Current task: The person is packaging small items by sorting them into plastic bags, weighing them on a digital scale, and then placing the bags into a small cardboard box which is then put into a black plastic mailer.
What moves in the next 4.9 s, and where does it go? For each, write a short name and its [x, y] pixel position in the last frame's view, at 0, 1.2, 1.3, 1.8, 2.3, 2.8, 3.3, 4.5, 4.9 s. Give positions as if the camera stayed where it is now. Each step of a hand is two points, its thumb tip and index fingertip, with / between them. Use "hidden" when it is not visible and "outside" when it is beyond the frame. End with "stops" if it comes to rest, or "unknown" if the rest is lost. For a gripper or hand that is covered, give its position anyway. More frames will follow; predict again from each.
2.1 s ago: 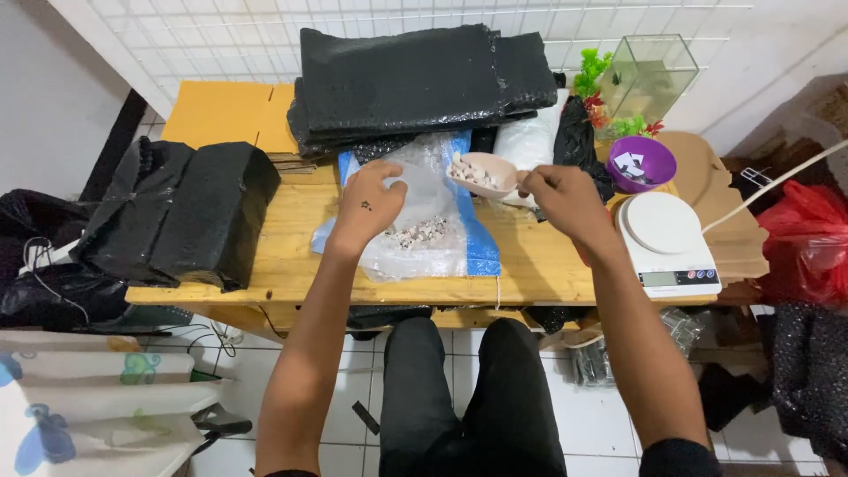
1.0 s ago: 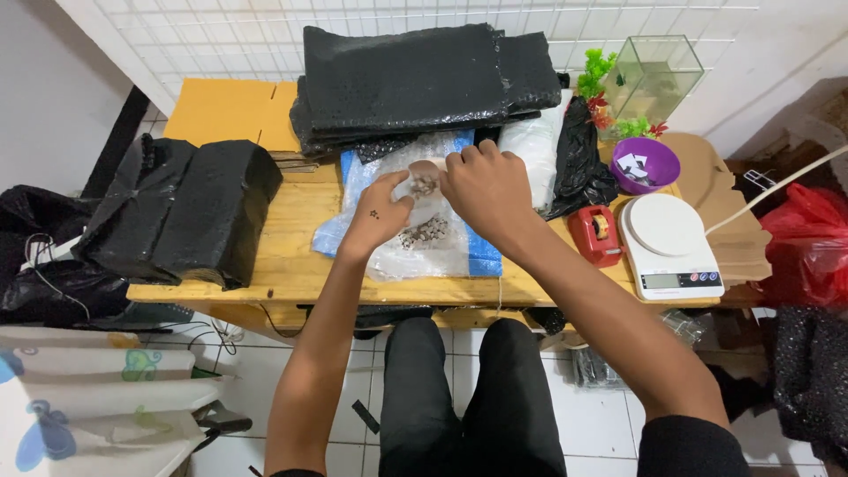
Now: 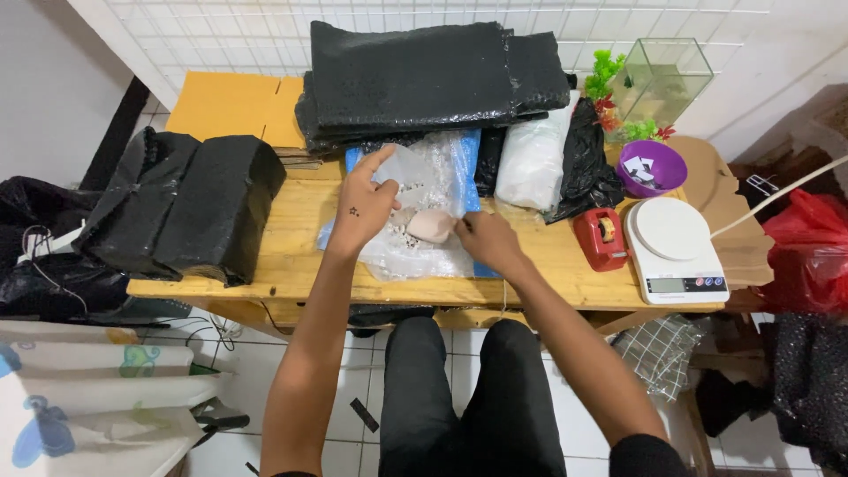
pink plastic scoop: [432, 225] [420, 212] [419, 211] [444, 213] [485, 196] [424, 187] [416, 187] [434, 224] [437, 190]
small clear plastic bag: [409, 179] [404, 176] [405, 176] [411, 174] [413, 191] [411, 205] [410, 203] [403, 179] [403, 181]
left hand: [386, 187]/[390, 151] [382, 190]/[389, 145] [384, 189]/[388, 144] [386, 189]/[389, 144] [394, 205]/[393, 171] [397, 209]/[396, 174] [393, 208]/[393, 175] [387, 191]/[388, 151] [382, 192]/[383, 149]
right hand: [457, 224]/[464, 231] [421, 210]/[423, 222] [433, 207]/[429, 224] [474, 219]/[472, 228] [520, 201]/[516, 212] [451, 180]/[464, 183] [443, 178]/[454, 182] [460, 223]/[466, 227] [450, 211]/[453, 203]

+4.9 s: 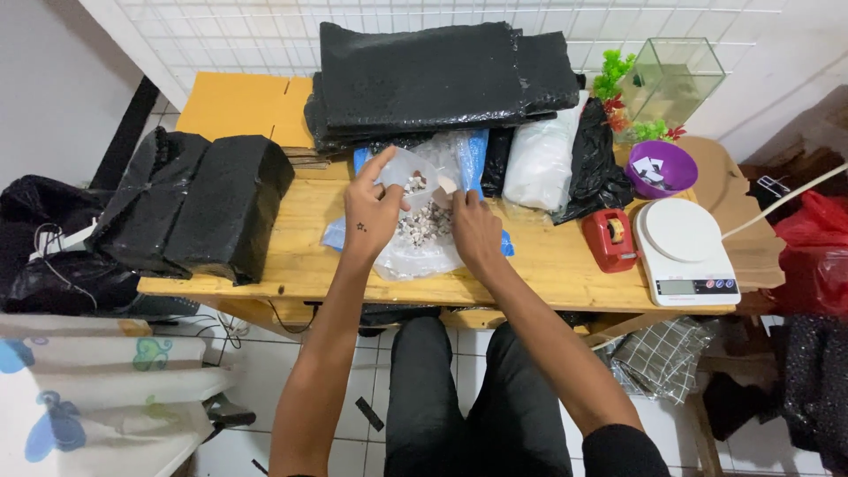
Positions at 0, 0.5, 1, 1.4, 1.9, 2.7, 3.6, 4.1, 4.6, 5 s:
pink plastic scoop: [445, 189] [434, 204] [423, 217] [436, 216] [486, 198] [443, 193] [451, 184] [446, 174] [481, 199] [440, 208]
small clear plastic bag: [412, 180] [408, 182] [411, 181] [418, 180] [419, 191] [430, 208] [433, 205] [436, 203] [430, 193] [419, 182]
left hand: [392, 190]/[393, 148] [390, 196]/[394, 149] [389, 197]/[392, 150] [396, 196]/[400, 150] [406, 205]/[404, 170] [413, 214]/[418, 176] [422, 208]/[423, 176] [425, 197]/[420, 172] [411, 197]/[415, 167] [393, 187]/[400, 154]
right hand: [458, 211]/[461, 203] [430, 212]/[435, 213] [444, 216]/[441, 223] [465, 219]/[466, 227] [521, 205]/[514, 215] [472, 188]/[477, 191] [475, 185]/[484, 185] [473, 181]/[476, 184] [505, 201]/[513, 208] [459, 225]/[463, 213]

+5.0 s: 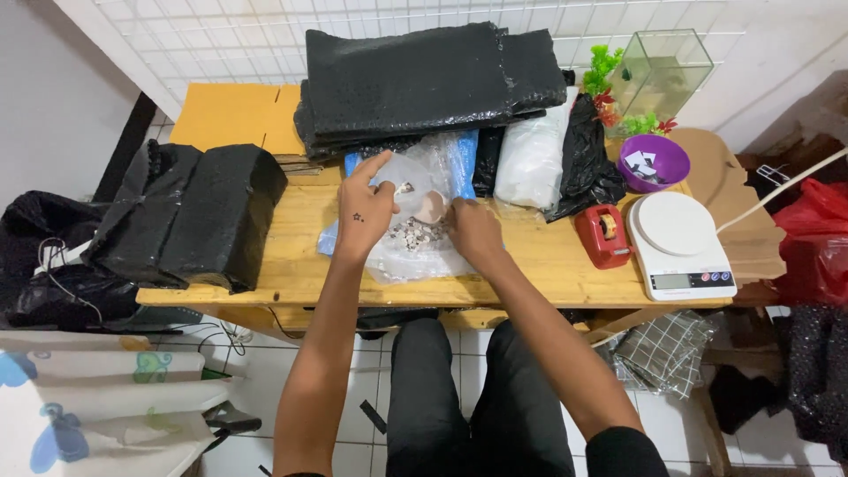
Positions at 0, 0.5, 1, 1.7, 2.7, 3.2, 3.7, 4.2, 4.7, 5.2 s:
pink plastic scoop: [432, 208] [423, 206] [427, 208] [432, 212] [448, 187] [431, 201] [435, 195] [428, 178] [455, 205] [454, 226]
small clear plastic bag: [407, 183] [403, 181] [403, 179] [406, 179] [421, 210] [421, 217] [422, 214] [422, 211] [414, 194] [436, 198]
left hand: [381, 189]/[387, 155] [377, 188]/[383, 152] [377, 188]/[383, 151] [383, 188]/[388, 148] [404, 210]/[413, 182] [399, 212]/[405, 185] [401, 213]/[404, 184] [400, 210]/[401, 181] [395, 195]/[400, 163] [414, 200]/[429, 164]
right hand: [451, 225]/[456, 212] [430, 205]/[434, 199] [420, 218]/[424, 218] [454, 217]/[453, 223] [483, 186]/[489, 191] [464, 194]/[471, 193] [466, 190]/[474, 190] [456, 187]/[461, 185] [485, 211]/[485, 206] [462, 226]/[461, 219]

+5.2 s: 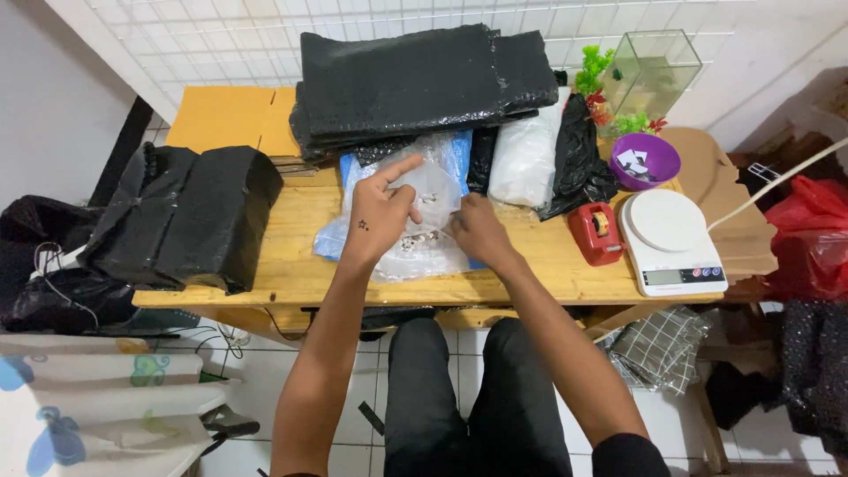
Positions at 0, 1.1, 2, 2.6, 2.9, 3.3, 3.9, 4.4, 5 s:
pink plastic scoop: [448, 223] [415, 204] stops
small clear plastic bag: [428, 193] [548, 231] [622, 265] [637, 268] [646, 270] [660, 275] [687, 259] [709, 218] [691, 205]
left hand: [406, 196]/[421, 160] [521, 226]/[534, 223] [610, 255]/[609, 243] [625, 253]/[620, 238] [638, 251]/[629, 235] [643, 259]/[642, 242] [674, 235]/[684, 236] [689, 211]/[702, 203] [688, 191]/[682, 183]
right hand: [455, 222]/[455, 216] [578, 218]/[570, 200] [684, 263]/[670, 252] [717, 286]/[696, 270] [721, 288]/[701, 266] [715, 261]/[719, 250] [741, 266]/[699, 259] [739, 229]/[721, 210] [727, 198]/[699, 190]

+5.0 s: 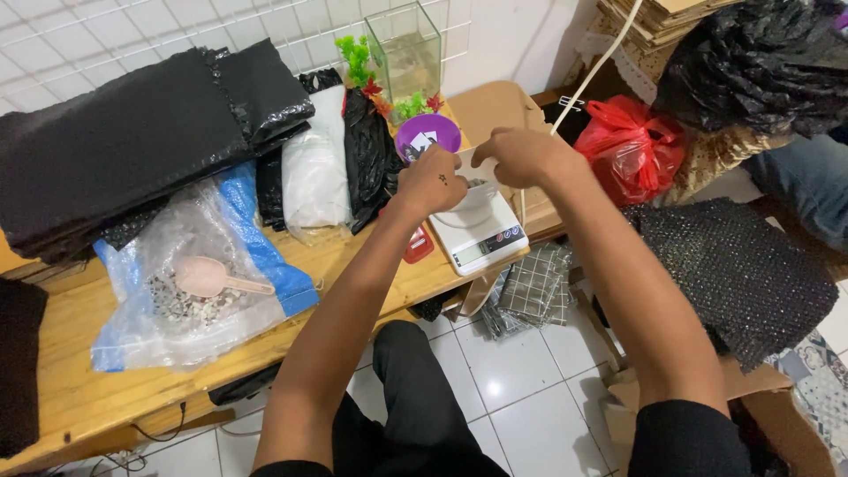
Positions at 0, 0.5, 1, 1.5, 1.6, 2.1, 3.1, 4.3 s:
small clear plastic bag: [473, 187] [475, 188] [469, 185] [464, 186] [466, 186] [469, 204] [469, 199] [472, 197]
left hand: [457, 179]/[457, 168] [460, 171]/[467, 165] [448, 164]/[454, 149] [449, 168]/[438, 144] [452, 173]/[446, 145] [458, 180]/[462, 151] [454, 180]/[458, 154] [450, 182]/[455, 160]
right hand: [500, 170]/[479, 168] [486, 158]/[475, 154] [485, 145]/[486, 139] [488, 175]/[477, 177] [486, 178]/[477, 178] [483, 186]/[474, 181] [482, 182]/[483, 182] [485, 176]/[478, 175]

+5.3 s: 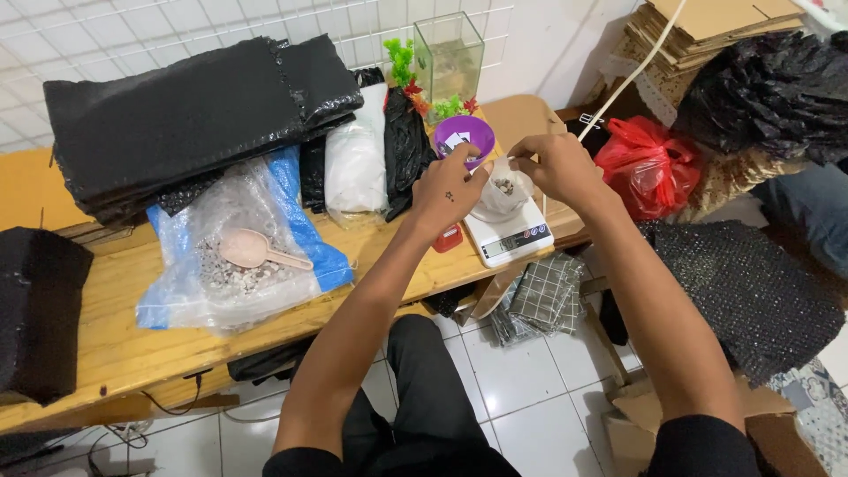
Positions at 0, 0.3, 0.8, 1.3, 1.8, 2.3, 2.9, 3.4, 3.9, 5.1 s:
pink plastic scoop: [252, 248] [252, 248] [252, 248] [252, 248] [252, 248] [276, 258] [224, 258] [233, 249] [244, 226] hidden
small clear plastic bag: [504, 189] [503, 188] [501, 189] [500, 193] [483, 198] [483, 198] [483, 198] [483, 198] [483, 198] hidden
left hand: [480, 170]/[475, 158] [462, 177]/[463, 162] [444, 187]/[448, 174] [441, 192]/[446, 181] [426, 202]/[431, 191] [266, 277]/[260, 267] [197, 304]/[170, 260] [190, 304]/[172, 264] [211, 298]/[190, 264] [196, 302]/[177, 274]
right hand: [522, 165]/[515, 158] [522, 160]/[516, 151] [528, 162]/[520, 154] [519, 161]/[509, 152] [462, 191]/[455, 184] [325, 283]/[320, 281] [227, 281]/[213, 266] [245, 269]/[230, 242] [241, 252]/[236, 242] [89, 221]/[81, 213]

